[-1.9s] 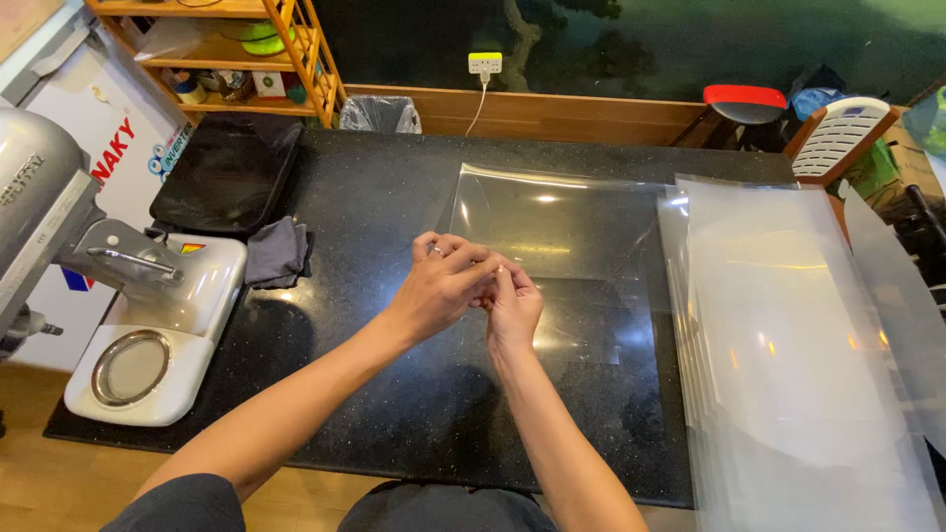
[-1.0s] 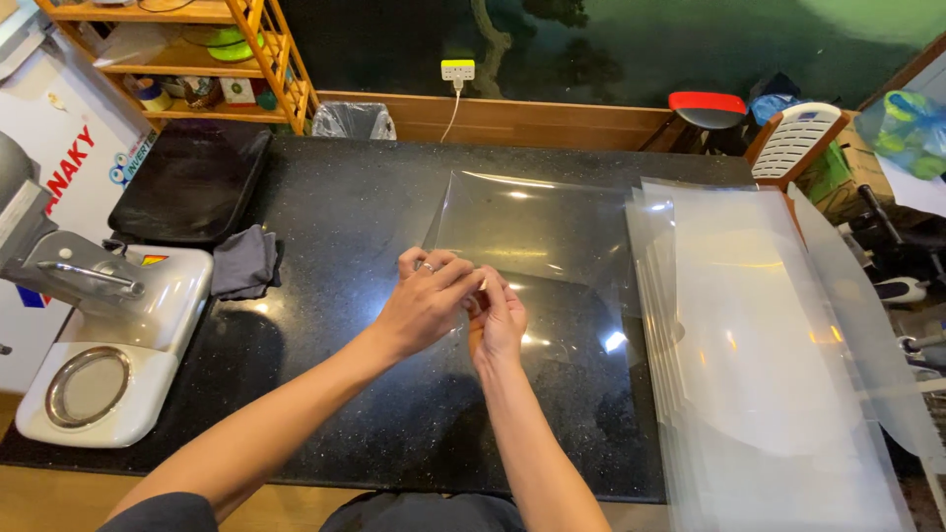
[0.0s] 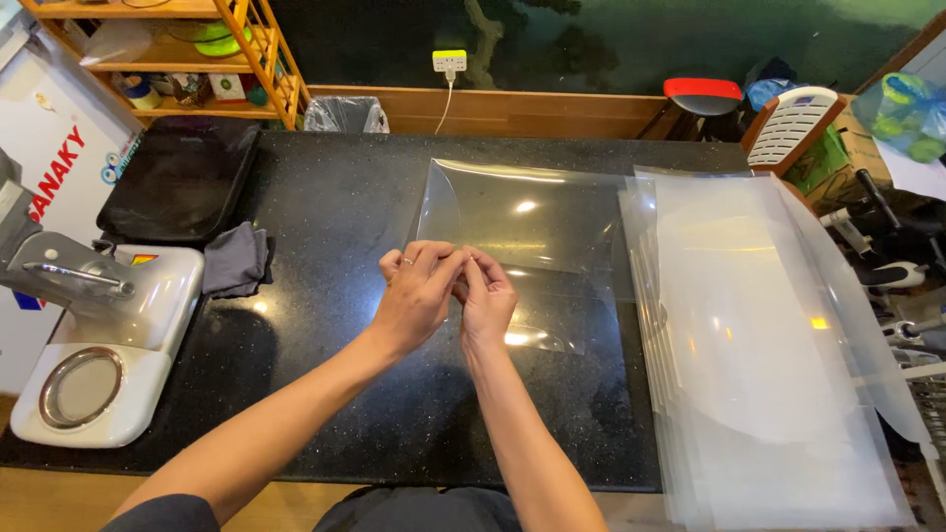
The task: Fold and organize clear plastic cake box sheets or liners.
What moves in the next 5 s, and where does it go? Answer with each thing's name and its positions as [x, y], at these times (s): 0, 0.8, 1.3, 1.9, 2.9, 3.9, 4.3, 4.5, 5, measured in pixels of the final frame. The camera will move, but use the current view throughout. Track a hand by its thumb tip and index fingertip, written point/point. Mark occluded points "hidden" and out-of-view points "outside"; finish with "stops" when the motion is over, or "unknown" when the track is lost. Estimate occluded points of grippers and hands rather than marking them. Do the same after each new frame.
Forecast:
clear plastic cake box: [514, 259] [520, 260] [508, 261] [500, 252] [444, 187] [476, 190] [448, 209] [442, 222] [426, 229]
left hand: [449, 280]/[465, 253] [462, 287]/[465, 273] [465, 278]/[461, 255] [471, 235]/[464, 219] [422, 181]/[412, 155] [499, 248]/[508, 219] [493, 248]/[501, 238] [509, 252]/[514, 237] [504, 247]/[511, 243]
right hand: [468, 256]/[467, 247] [476, 278]/[467, 275] [469, 276]/[463, 273] [469, 261]/[468, 260] [519, 275]/[523, 274] [573, 277]/[579, 260] [613, 253]/[621, 238] [550, 241]/[551, 213] [507, 245]/[504, 233]

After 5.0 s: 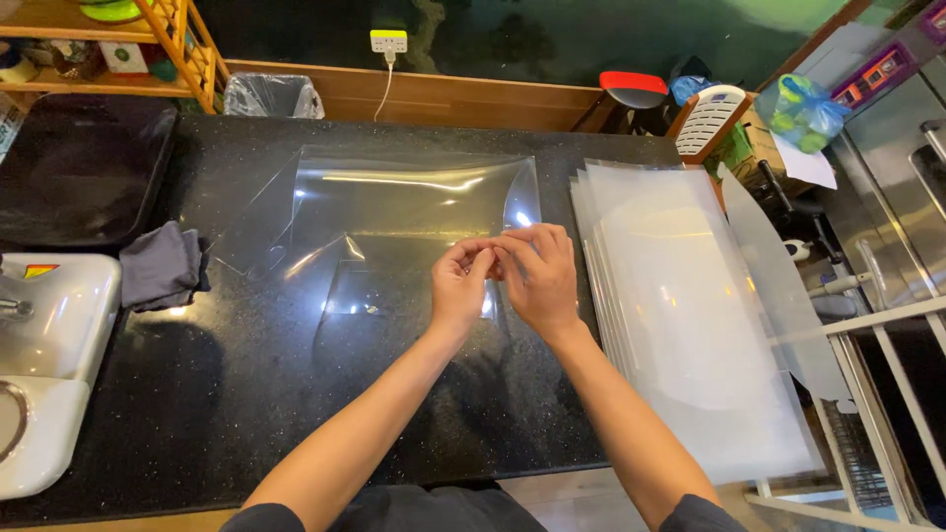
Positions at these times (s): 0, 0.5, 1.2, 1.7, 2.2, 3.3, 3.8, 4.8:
clear plastic cake box: [411, 236] [403, 239] [411, 244] [406, 239] [405, 241] [414, 225] [435, 239] [444, 239]
left hand: [488, 250]/[495, 246] [477, 252]/[482, 239] [466, 280]/[483, 292] [463, 277]/[477, 294] [462, 278]/[476, 293] [250, 255]/[199, 243] [262, 249]/[260, 224] [358, 261]/[359, 246]
right hand: [500, 252]/[498, 241] [490, 279]/[482, 239] [478, 299]/[479, 275] [473, 291]/[478, 272] [473, 288]/[476, 271] [375, 266]/[355, 258] [405, 250]/[399, 231] [371, 242]/[365, 237]

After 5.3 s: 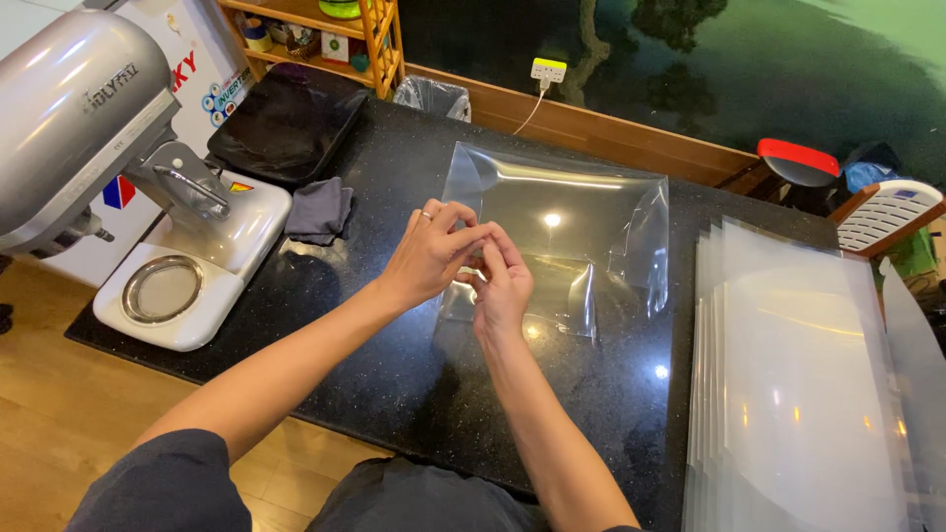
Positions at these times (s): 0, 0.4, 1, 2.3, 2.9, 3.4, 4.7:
clear plastic cake box: [553, 244] [556, 243] [548, 244] [537, 247] [516, 245] [487, 283] [493, 267]
left hand: [474, 251]/[492, 228] [479, 256]/[499, 226] [492, 257]/[491, 243] [455, 228]/[436, 236] [412, 273]/[407, 232] [404, 232]/[398, 234] [407, 262]/[400, 277]
right hand: [491, 243]/[487, 226] [492, 247]/[494, 225] [500, 255]/[486, 254] [672, 219]/[680, 242] [607, 317]/[619, 289] [593, 299]/[604, 297] [566, 313]/[582, 315]

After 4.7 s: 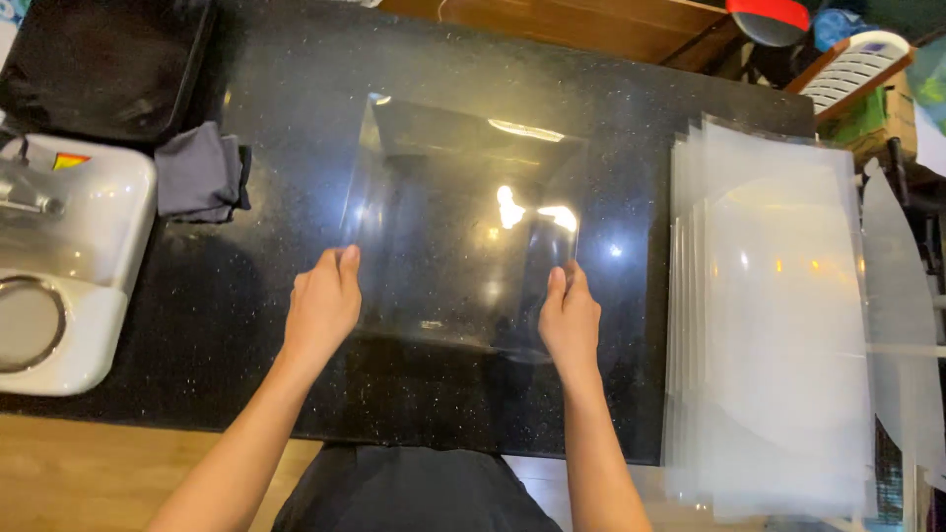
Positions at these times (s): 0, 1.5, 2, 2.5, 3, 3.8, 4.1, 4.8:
clear plastic cake box: [461, 229] [431, 230] [427, 250] [433, 246] [431, 235] [424, 251] [389, 298] outside
left hand: [353, 247]/[349, 260] [316, 189]/[321, 217] [323, 282]/[327, 287] [317, 299]/[317, 281] [315, 318]/[330, 308] [306, 338]/[323, 352] [265, 407]/[296, 411] outside
right hand: [555, 271]/[569, 263] [534, 160]/[548, 192] [546, 276]/[545, 282] [549, 302]/[544, 296] [556, 301]/[538, 292] [537, 316]/[518, 322] [495, 344]/[471, 351] [184, 512]/[206, 523]

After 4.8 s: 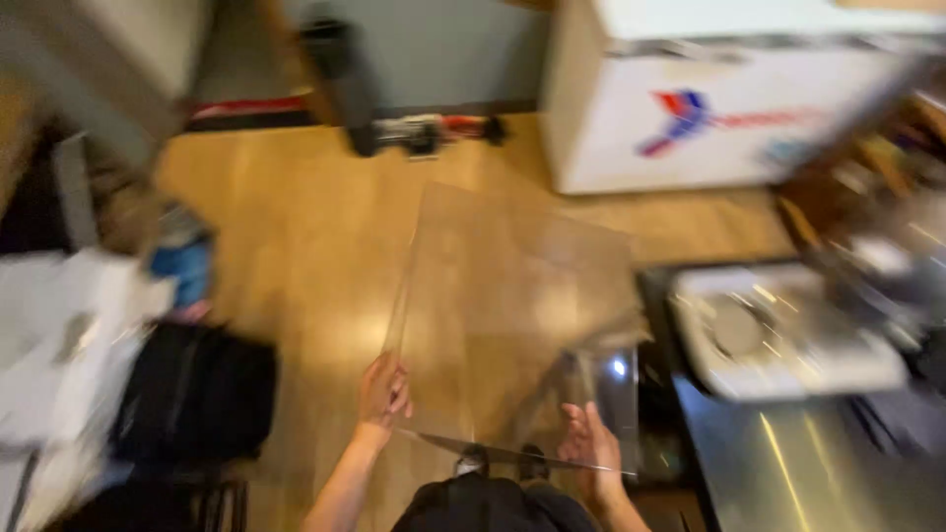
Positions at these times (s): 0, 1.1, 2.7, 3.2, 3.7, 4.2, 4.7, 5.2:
clear plastic cake box: [514, 328] outside hidden outside outside hidden hidden hidden
left hand: [392, 354]/[400, 371] outside/[14, 418] outside outside outside [501, 499]/[503, 472] outside outside
right hand: [590, 404]/[564, 407] [235, 149]/[245, 176] unknown

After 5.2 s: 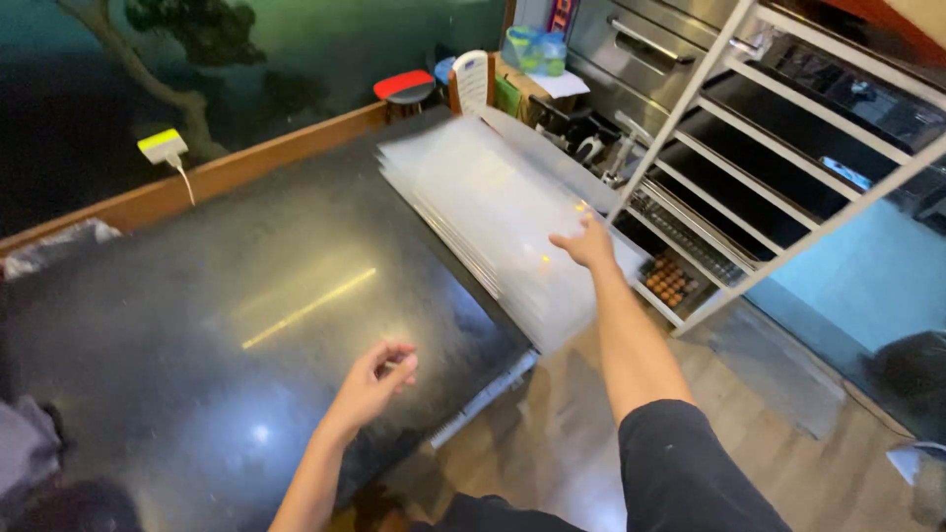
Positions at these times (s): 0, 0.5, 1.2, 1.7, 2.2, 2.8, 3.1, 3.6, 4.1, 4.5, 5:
flat clear plastic box sheet with flaps: [510, 222] [586, 201] [546, 201] [512, 211] [489, 157] [509, 200] [512, 209] [525, 197] [535, 182] [539, 191] [510, 205]
left hand: [412, 360]/[414, 349] [437, 218]/[441, 225] [420, 214]/[426, 214] [375, 195]/[375, 197] [480, 160]/[463, 127] [495, 240]/[489, 207] [441, 142]/[415, 139] [488, 146]/[472, 121] [514, 141]/[480, 115] [491, 133]/[475, 105] [481, 186]/[456, 150]
right hand: [558, 233]/[588, 218] [475, 248]/[480, 244] [537, 233]/[574, 189] [642, 272]/[652, 262] [515, 306]/[506, 312] [585, 170]/[600, 177] [577, 149]/[591, 152] [556, 156]/[566, 132] [546, 148]/[568, 119] [584, 137]/[600, 123] [601, 180]/[632, 177]

